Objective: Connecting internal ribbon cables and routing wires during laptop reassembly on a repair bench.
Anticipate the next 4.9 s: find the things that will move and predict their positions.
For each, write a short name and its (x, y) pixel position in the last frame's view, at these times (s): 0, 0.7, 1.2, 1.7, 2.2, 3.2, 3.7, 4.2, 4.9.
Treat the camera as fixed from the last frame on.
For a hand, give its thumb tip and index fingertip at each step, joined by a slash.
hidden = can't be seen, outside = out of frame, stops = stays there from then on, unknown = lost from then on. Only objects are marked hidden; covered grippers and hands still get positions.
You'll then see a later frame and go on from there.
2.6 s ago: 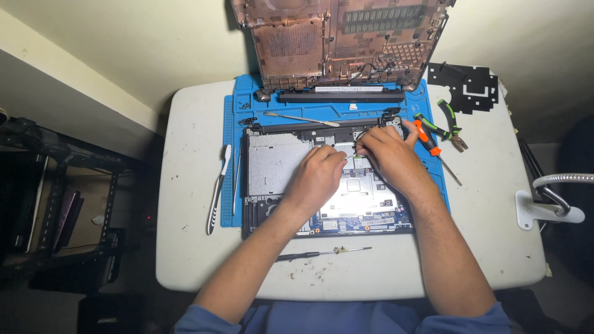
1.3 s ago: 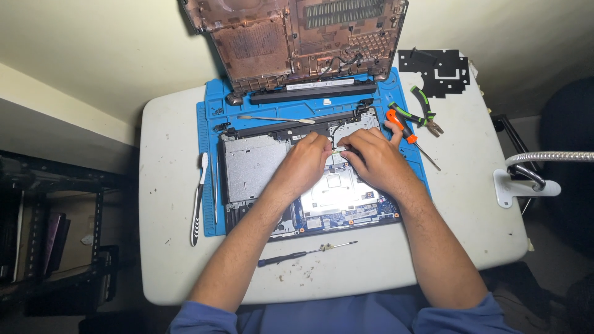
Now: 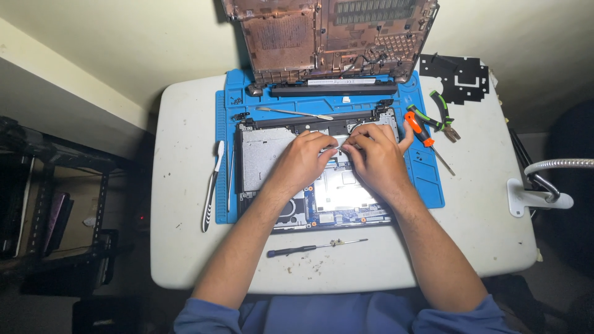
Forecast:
thin black antenna wire: (339, 146) (350, 135) (352, 137) (333, 139) (324, 141) (317, 148) (327, 142) (320, 142) (310, 146)
left hand: (332, 153)/(337, 145) (343, 146)/(350, 144) (345, 148)/(351, 146) (274, 160)/(272, 148) (271, 170)/(270, 157) (270, 169)/(269, 157) (270, 169)/(269, 157) (286, 166)/(284, 154) (291, 167)/(289, 156)
right hand: (348, 146)/(349, 147) (361, 161)/(361, 155) (357, 158)/(359, 147) (343, 161)/(345, 153) (336, 156)/(338, 150) (317, 155)/(319, 156) (345, 149)/(346, 148) (334, 147)/(333, 142) (323, 142)/(320, 140)

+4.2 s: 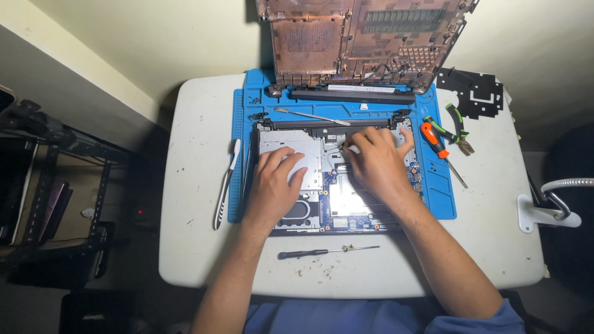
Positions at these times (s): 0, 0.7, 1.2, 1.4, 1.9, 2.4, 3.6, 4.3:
thin black antenna wire: (339, 147) (327, 150) stops
right hand: (352, 153)/(351, 148) (340, 147)/(337, 145) (339, 146)/(338, 145) (341, 144)/(337, 145) (345, 148)/(342, 151) (347, 146)/(341, 148) (345, 144)/(344, 145) (340, 144)/(337, 145)

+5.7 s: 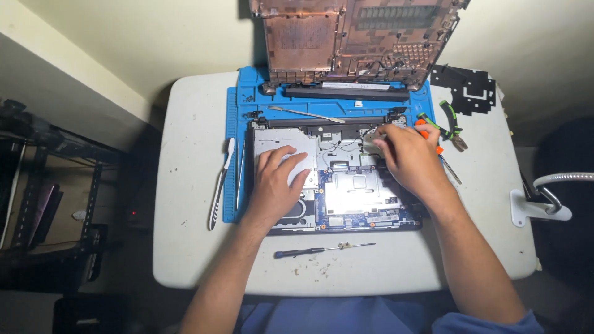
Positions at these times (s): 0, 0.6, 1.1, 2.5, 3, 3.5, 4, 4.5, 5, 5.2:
thin black antenna wire: (346, 145) (365, 140) (368, 148) stops
left hand: (307, 171)/(305, 157) (364, 135)/(368, 127) (367, 149)/(372, 150) (363, 146)/(368, 147) (364, 146)/(367, 148) (364, 145)/(366, 148) (369, 147)/(371, 147) stops
right hand: (380, 144)/(377, 136) (386, 157)/(385, 151) (382, 166)/(383, 156) (376, 166)/(376, 156) (375, 166)/(376, 155) (375, 165)/(375, 157) stops

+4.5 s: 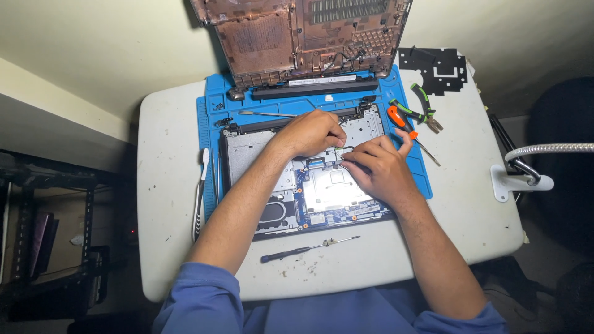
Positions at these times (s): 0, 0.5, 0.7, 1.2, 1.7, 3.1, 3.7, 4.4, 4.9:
thin black antenna wire: (339, 147) (337, 145) (337, 146) (337, 146) (338, 147) (320, 147) (340, 151) (336, 139) (337, 141)
left hand: (343, 144)/(344, 143) (341, 142)/(342, 143) (341, 142)/(342, 142) (341, 144)/(343, 143) (340, 144)/(342, 142) (323, 121)/(330, 120) (336, 155)/(340, 152) (332, 143)/(337, 142) (331, 145)/(337, 144)

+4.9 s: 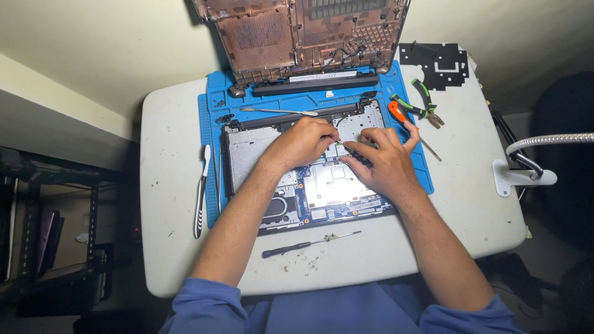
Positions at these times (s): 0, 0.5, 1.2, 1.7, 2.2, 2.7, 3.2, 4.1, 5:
right hand: (345, 156)/(348, 147) (344, 156)/(347, 148) (344, 155)/(347, 147) (344, 156)/(346, 147) (343, 155)/(344, 149) (343, 156)/(345, 150) (343, 156)/(345, 150) (345, 156)/(344, 151) (352, 147)/(352, 142)

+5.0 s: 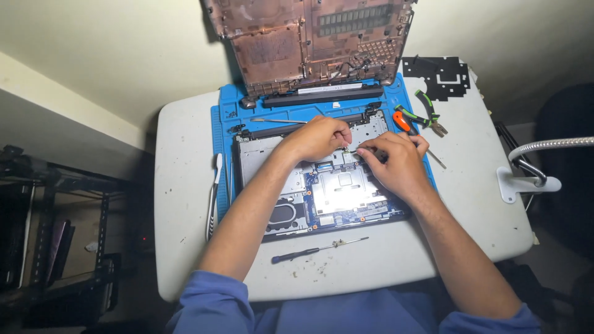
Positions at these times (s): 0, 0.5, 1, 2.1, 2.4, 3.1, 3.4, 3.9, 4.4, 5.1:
right hand: (362, 154)/(362, 149) (365, 151)/(380, 129) (360, 151)/(400, 126) stops

